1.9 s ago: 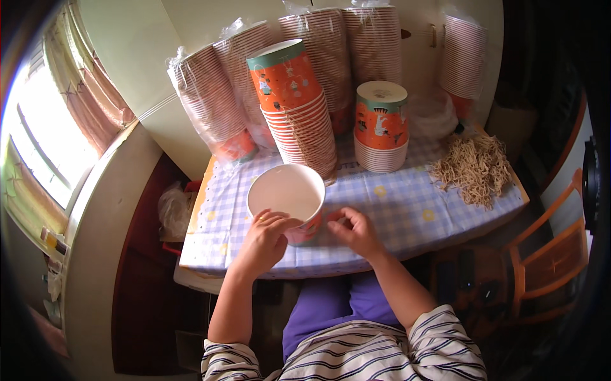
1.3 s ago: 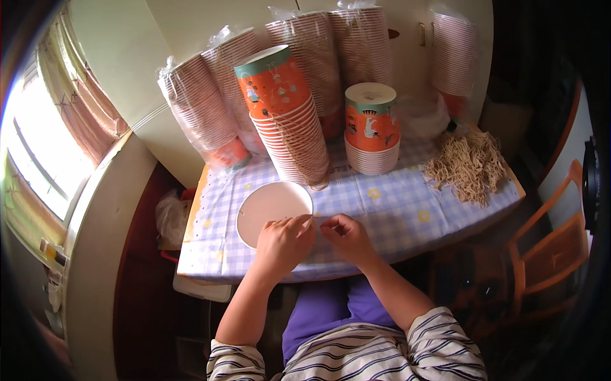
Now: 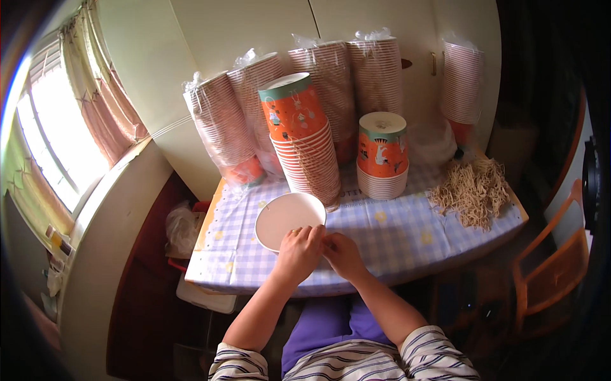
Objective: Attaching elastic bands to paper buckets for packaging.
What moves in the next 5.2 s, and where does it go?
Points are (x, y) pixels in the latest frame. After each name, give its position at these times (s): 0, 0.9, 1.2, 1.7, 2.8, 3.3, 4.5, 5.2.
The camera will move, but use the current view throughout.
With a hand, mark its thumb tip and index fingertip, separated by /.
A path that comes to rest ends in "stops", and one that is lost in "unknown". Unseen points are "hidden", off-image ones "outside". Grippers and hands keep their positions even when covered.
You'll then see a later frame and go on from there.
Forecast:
orange paper bucket: (290, 222) (296, 221) (324, 211) (353, 102) (287, 93) (282, 98) (286, 111) (292, 104)
left hand: (320, 241)/(321, 230) (310, 253)/(311, 246) (330, 262)/(332, 255) (324, 243)/(320, 229) (333, 249)/(331, 238) stops
right hand: (318, 247)/(321, 244) (327, 256)/(342, 233) (370, 218)/(362, 214) (411, 105)/(410, 105) (285, 67)/(294, 65) (273, 71)/(279, 68) (275, 86)/(279, 84) (327, 102)/(331, 95)

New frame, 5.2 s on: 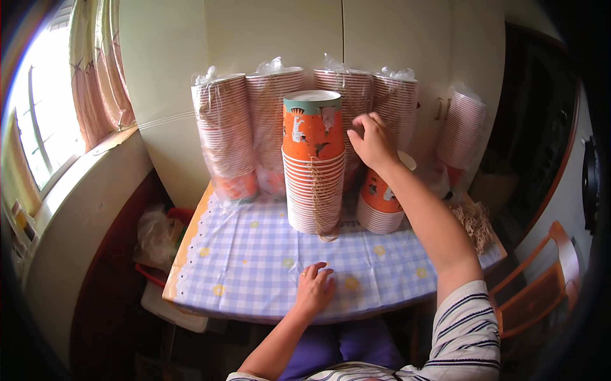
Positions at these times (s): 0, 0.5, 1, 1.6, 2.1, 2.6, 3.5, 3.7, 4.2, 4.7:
orange paper bucket: (384, 189) (384, 189) (384, 189) (384, 189) (384, 189) (389, 181) (412, 137) (438, 165) (366, 248) (367, 256)
left hand: (331, 280)/(331, 270) (329, 280)/(330, 271) (329, 281)/(330, 272) (329, 280)/(330, 272) (329, 281)/(330, 272) (329, 281)/(329, 273) (328, 280)/(329, 273) (327, 280)/(327, 272) (329, 275)/(326, 269) (319, 269)/(319, 264)
right hand: (351, 132)/(357, 126) (322, 168)/(330, 161) (335, 166)/(336, 159) (347, 176)/(347, 174) (360, 174)/(357, 171) (392, 175)/(398, 165) (436, 140)/(443, 135) (479, 176)/(474, 174) (392, 256)/(388, 259) (405, 248)/(402, 247)

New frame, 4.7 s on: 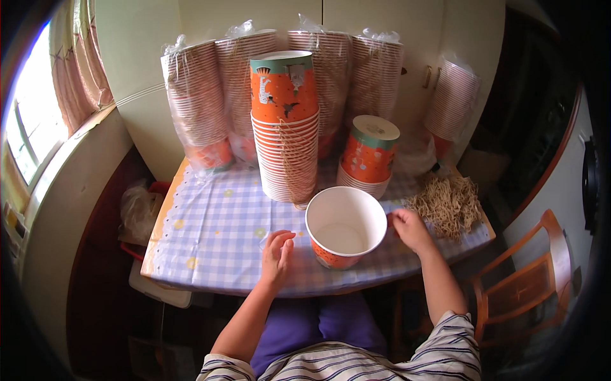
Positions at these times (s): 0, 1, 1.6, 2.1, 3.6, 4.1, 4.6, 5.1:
orange paper bucket: (345, 227) (332, 243) (334, 242) (341, 245) (335, 245) (334, 246) (343, 241) (332, 220)
left hand: (291, 241)/(292, 235) (309, 215)/(320, 206) (312, 210)/(316, 209) (320, 209)/(324, 210) (322, 214)/(316, 211) (321, 223)/(313, 207) (316, 214)/(317, 203) (278, 190)/(287, 194)
right hand: (386, 221)/(383, 220) (350, 207)/(341, 202) (351, 203)/(337, 198) (354, 204)/(342, 202) (346, 209)/(338, 209) (345, 209)/(338, 209) (347, 200)/(338, 199) (416, 208)/(416, 206)

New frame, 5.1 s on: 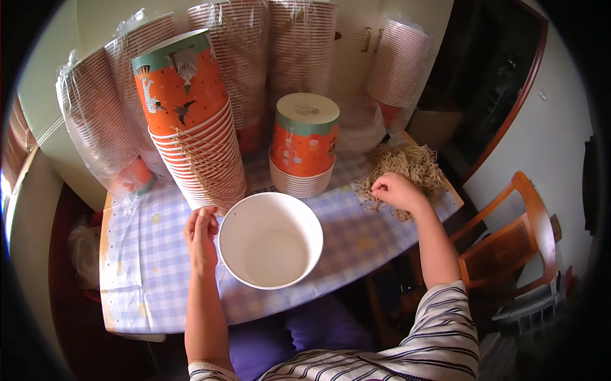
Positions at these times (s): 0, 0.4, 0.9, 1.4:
tan elastic band: hidden (365, 187) (364, 168) (358, 134)
right hand: (373, 194)/(373, 190) (365, 201)/(367, 199) (365, 147)/(360, 150) (362, 38)/(352, 43)

